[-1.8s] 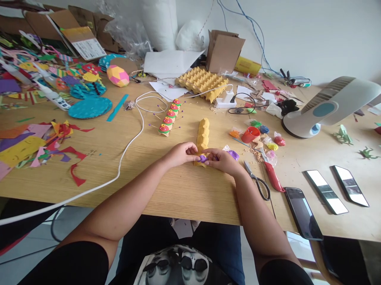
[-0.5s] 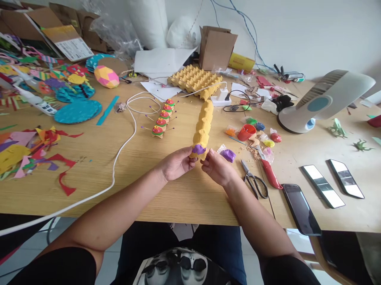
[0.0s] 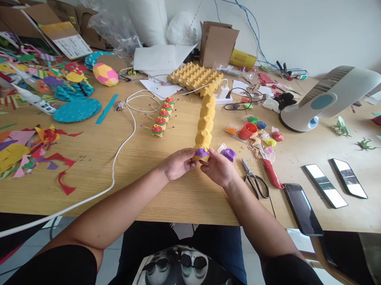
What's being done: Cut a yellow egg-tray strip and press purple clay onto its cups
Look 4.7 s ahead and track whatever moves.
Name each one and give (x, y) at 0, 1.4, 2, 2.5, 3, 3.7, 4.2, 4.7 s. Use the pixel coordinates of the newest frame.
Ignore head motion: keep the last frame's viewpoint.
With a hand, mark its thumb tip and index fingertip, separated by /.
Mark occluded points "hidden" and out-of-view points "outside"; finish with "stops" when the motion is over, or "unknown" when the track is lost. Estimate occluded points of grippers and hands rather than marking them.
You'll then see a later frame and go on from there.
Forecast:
right hand: (208, 148)/(205, 150) (207, 149)/(204, 153) (203, 155)/(202, 155) (200, 155)/(201, 155) (205, 152)/(202, 153) (206, 150)/(204, 152) stops

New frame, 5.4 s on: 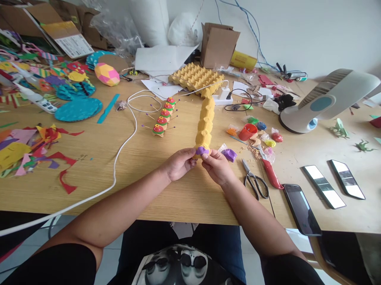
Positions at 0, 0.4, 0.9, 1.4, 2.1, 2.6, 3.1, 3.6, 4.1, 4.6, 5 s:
small piece of purple clay: (202, 150) (201, 152) (202, 154) (202, 153) (202, 151) (203, 152) (205, 146) stops
right hand: (203, 154)/(203, 155) (207, 152)/(207, 156) (208, 152)/(206, 155) (208, 151)/(207, 155) (210, 151)/(207, 154) (208, 155)/(205, 155) (210, 149)/(210, 153) (210, 147)/(208, 150) stops

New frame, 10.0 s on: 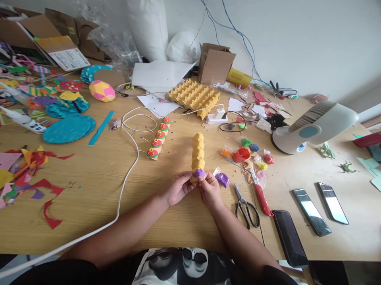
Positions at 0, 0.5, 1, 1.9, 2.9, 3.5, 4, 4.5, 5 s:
small piece of purple clay: (199, 173) (200, 174) (193, 167) (197, 171) (197, 173) stops
left hand: (193, 172)/(196, 174) (194, 173)/(196, 176) (189, 168)/(191, 168) (191, 170)/(194, 170) (195, 176)/(196, 174) (194, 175)/(196, 173) (195, 176)/(197, 176) (195, 176)/(198, 176) (193, 175)/(195, 175)
right hand: (199, 176)/(202, 180) (199, 176)/(201, 179) (207, 175)/(207, 172) (203, 180)/(202, 181) (198, 180)/(197, 178) (197, 180)/(197, 177) (198, 179)/(206, 184) (199, 179)/(204, 181) (199, 179)/(203, 179)

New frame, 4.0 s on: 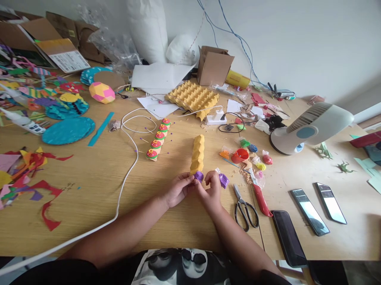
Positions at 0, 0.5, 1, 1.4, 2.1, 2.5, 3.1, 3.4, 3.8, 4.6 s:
right hand: (197, 179)/(205, 184) (197, 180)/(203, 182) (198, 179)/(202, 180) (199, 179)/(202, 180) (211, 175)/(213, 174) (204, 175)/(203, 176) (199, 177)/(200, 181) stops

